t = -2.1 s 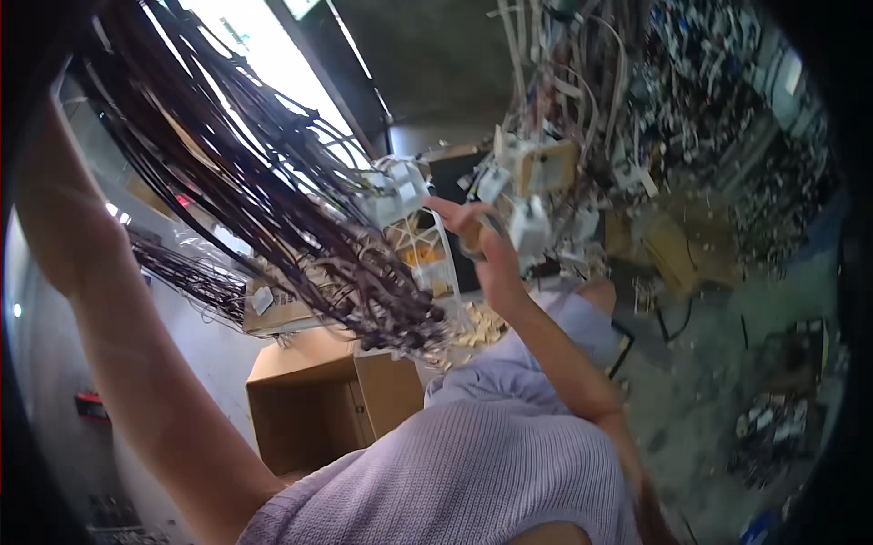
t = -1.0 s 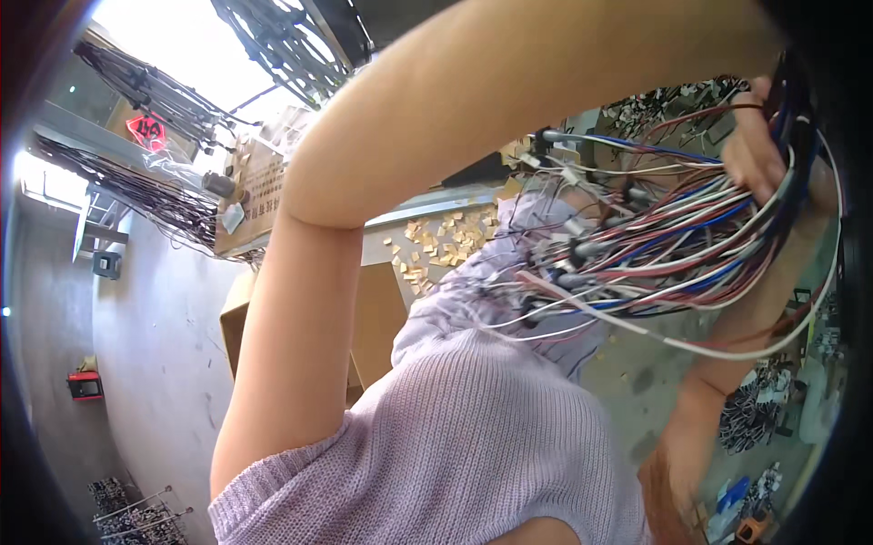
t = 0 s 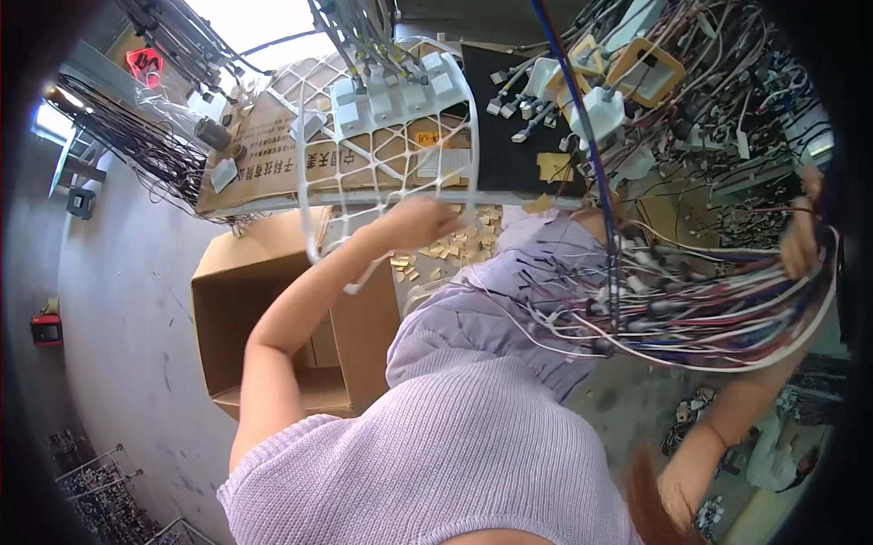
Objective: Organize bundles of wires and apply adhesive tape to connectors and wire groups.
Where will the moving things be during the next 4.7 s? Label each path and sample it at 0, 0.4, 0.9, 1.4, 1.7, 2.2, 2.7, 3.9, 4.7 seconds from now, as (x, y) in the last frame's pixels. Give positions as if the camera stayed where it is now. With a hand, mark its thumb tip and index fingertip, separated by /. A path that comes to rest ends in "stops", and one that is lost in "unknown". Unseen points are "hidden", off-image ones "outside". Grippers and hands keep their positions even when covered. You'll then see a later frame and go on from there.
bundle of red, blue and white wires: (743, 307) (709, 253) (642, 179) (629, 135) (610, 99) (464, 26) (485, 134) (571, 158) (571, 158)
gray tape roll: hidden hidden (672, 237) (631, 302) (624, 304) (589, 303) (569, 271) (630, 190) (682, 262)
white plastic mesh tray: (389, 157) (352, 164) (391, 151) stops
wire bundle with yellow-rimmed white housings: (641, 75) (641, 75) (641, 75) (641, 75) (641, 75) (641, 75) (641, 75) (627, 92) (628, 97)
left hand: (453, 226)/(442, 230) (377, 261)/(371, 259) (564, 353)/(587, 271) (552, 325)/(550, 313) (545, 287)/(545, 278) (482, 243)/(489, 241) (614, 3)/outside (585, 11)/(635, 16) (665, 65)/(635, 22)

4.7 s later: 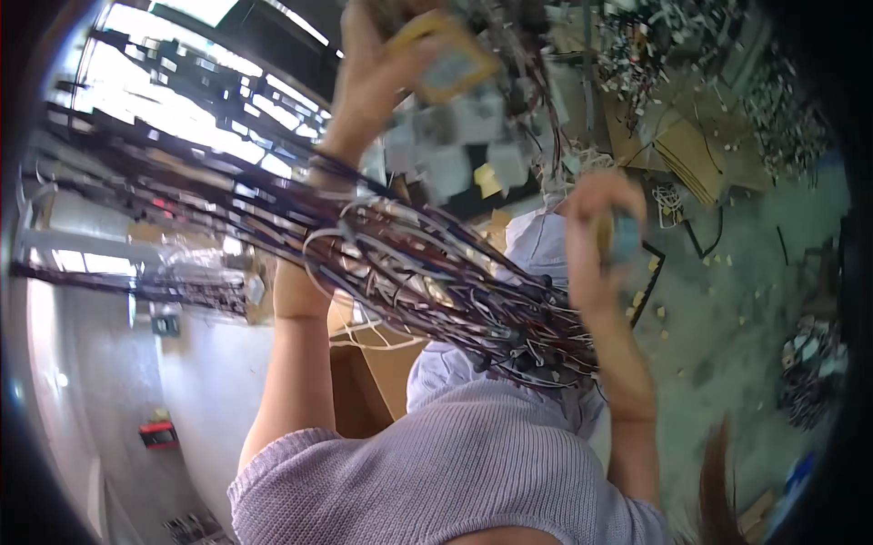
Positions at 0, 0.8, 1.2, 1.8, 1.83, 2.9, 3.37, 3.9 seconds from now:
bundle of red, blue and white wires: (334, 245) (477, 179) (474, 160) (237, 81) (235, 67) outside (502, 119) (362, 140)
wire bundle with yellow-rimmed white housings: (464, 75) hidden hidden (407, 76) stops
left hand: (433, 20)/outside (358, 220)/(337, 173) (515, 155)/(468, 88) (128, 81)/(108, 100) (107, 87)/(91, 100) unknown
right hand: (570, 224)/(588, 201) (393, 214)/(410, 186) (451, 343)/(455, 344) (516, 266)/(521, 212) (513, 271)/(522, 211) (588, 278)/(583, 253) (586, 283)/(593, 245) (633, 284)/(657, 257)

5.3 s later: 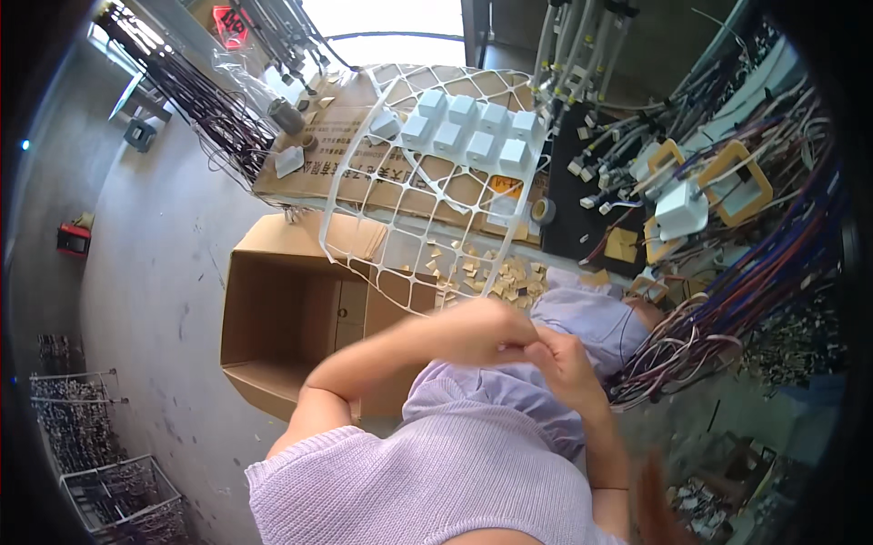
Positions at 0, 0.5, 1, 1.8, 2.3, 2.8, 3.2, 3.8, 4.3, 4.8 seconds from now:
gray tape roll: (543, 211) (543, 211) (543, 211) (543, 211) (543, 211) (524, 196) stops
white plastic housing with yellow rim: (386, 124) (387, 126) (381, 125) (381, 122) (496, 193) (520, 210) (546, 262) (567, 281) (570, 302) (549, 321)
thin wire with black connectors: (532, 346) (537, 291) (542, 292) (535, 275) (564, 253) (584, 255) (582, 274) (566, 295) (571, 308) (539, 322)
left hand: (515, 356)/(515, 350) (390, 132)/(384, 119) (378, 104)/(368, 124) (381, 115)/(372, 98) (493, 212)/(476, 181) (518, 227)/(528, 212) (533, 282)/(537, 248) (549, 304)/(559, 273) (553, 317)/(556, 286) (527, 325)/(520, 311)
right hand: (523, 349)/(527, 343) (543, 307)/(530, 306) (546, 304)/(535, 301) (540, 284)/(534, 287) (566, 260)/(567, 257) (587, 261)/(584, 255) (588, 282)/(585, 267) (576, 302)/(579, 290) (572, 315)/(576, 306) (537, 334)/(553, 311)

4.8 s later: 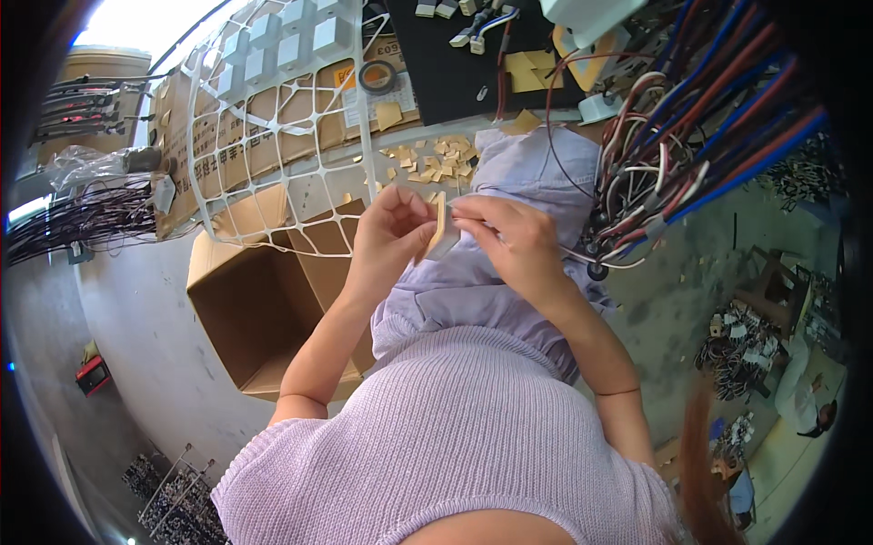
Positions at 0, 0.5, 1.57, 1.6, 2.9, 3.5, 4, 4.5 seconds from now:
white plastic housing with yellow rim: (442, 226) (489, 233) hidden hidden hidden (530, 175) (518, 166) (503, 204)
thin wire with black connectors: (454, 218) (456, 206) (464, 222) (463, 222) (438, 225) (493, 146) (489, 137) (474, 180)
left hand: (443, 226)/(426, 214) (439, 207)/(432, 197) (384, 159)/(508, 183) (382, 159)/(509, 184) (410, 282)/(475, 204) (465, 136)/(471, 129) (473, 133)/(479, 127) (450, 174)/(450, 167)
right hand: (457, 235)/(461, 199) (478, 221)/(483, 193) (488, 224)/(493, 222) (488, 224)/(493, 221) (492, 203)/(497, 198) (529, 75)/(535, 78) (502, 96)/(503, 84) (554, 171)/(545, 168)

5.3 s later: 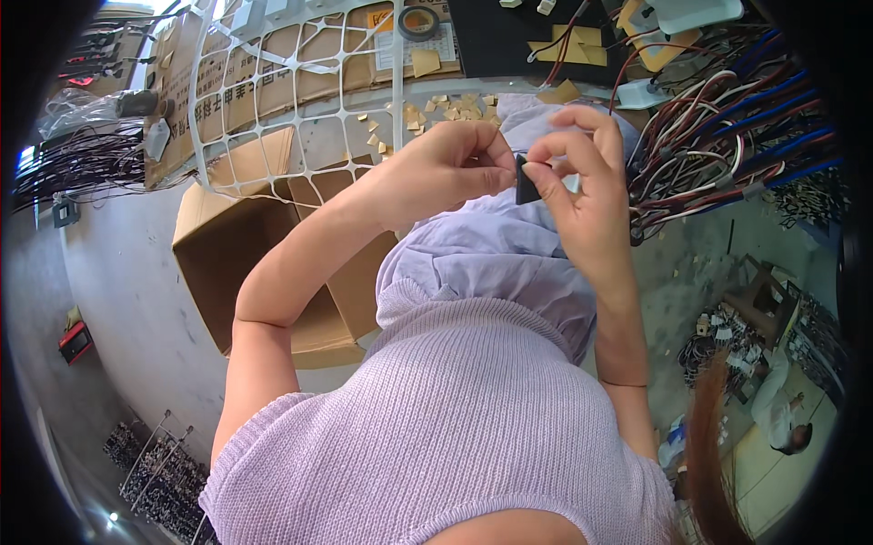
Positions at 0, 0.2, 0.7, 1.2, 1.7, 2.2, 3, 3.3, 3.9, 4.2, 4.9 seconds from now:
white plastic housing with yellow rim: (534, 193) (532, 200) (547, 140) (547, 178) (451, 292) (482, 305) (500, 340) (498, 333) (494, 161) (441, 195) (474, 243)
black adhesive foam patch: (527, 180) (523, 170) (521, 158) (484, 213) (422, 320) (512, 287) (524, 325) (520, 317) (502, 137) hidden hidden
thin wire with black connectors: (516, 166) (502, 167) (474, 163) (455, 217) (445, 303) (532, 290) (510, 321) (506, 313) (471, 182) (466, 198) (418, 167)
left hand: (517, 184)/(508, 181) (508, 174)/(499, 169) (505, 168)/(496, 147) (479, 150)/(490, 140) (488, 263)/(495, 284) (496, 316)/(523, 303) (504, 356)/(522, 338) (501, 356)/(525, 330) (492, 132)/(502, 129) (454, 215)/(477, 177) (437, 218)/(470, 219)
right hand: (529, 165)/(546, 145) (537, 163)/(569, 128) (521, 183)/(528, 150) (500, 224)/(497, 204) (472, 299)/(476, 238) (560, 292)/(555, 266) (540, 315)/(557, 312) (531, 311)/(548, 299) (487, 248)/(483, 230) (551, 240)/(520, 209) (487, 278)/(478, 265)

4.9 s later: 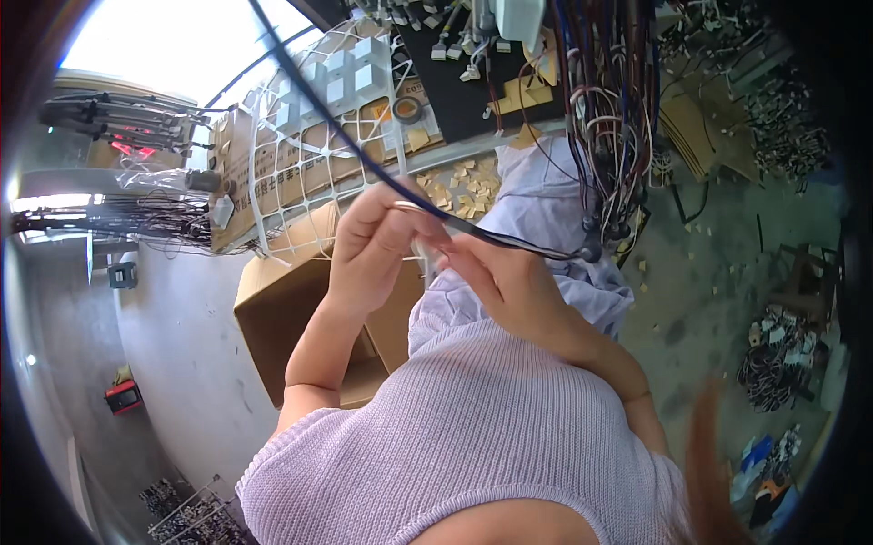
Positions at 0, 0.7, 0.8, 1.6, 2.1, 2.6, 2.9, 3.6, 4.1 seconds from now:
white plastic housing with yellow rim: (368, 79) (368, 79) (368, 79) (368, 79) (368, 79) (382, 76) (349, 92) (441, 209) (443, 183)
thin wire with black connectors: (409, 207) (396, 149) stops
thin wire with black connectors: hidden (525, 269) (565, 231) (521, 228) (487, 235) (463, 216) (470, 215) (466, 196) (478, 201)
left hand: (392, 209)/(418, 213) (489, 252)/(480, 208) (511, 272)/(519, 250) (503, 260)/(506, 249) (396, 142)/(391, 139) (392, 94)/(374, 67) (340, 79)/(324, 74) (456, 216)/(443, 177) (464, 213)/(469, 174)
right hand: (459, 269)/(452, 262) (548, 283)/(565, 284) (637, 217)/(631, 238) (537, 262)/(555, 221) (473, 225)/(490, 236) (472, 194)/(481, 210) (479, 204)/(481, 213) (490, 204)/(486, 184) (496, 206)/(497, 196)

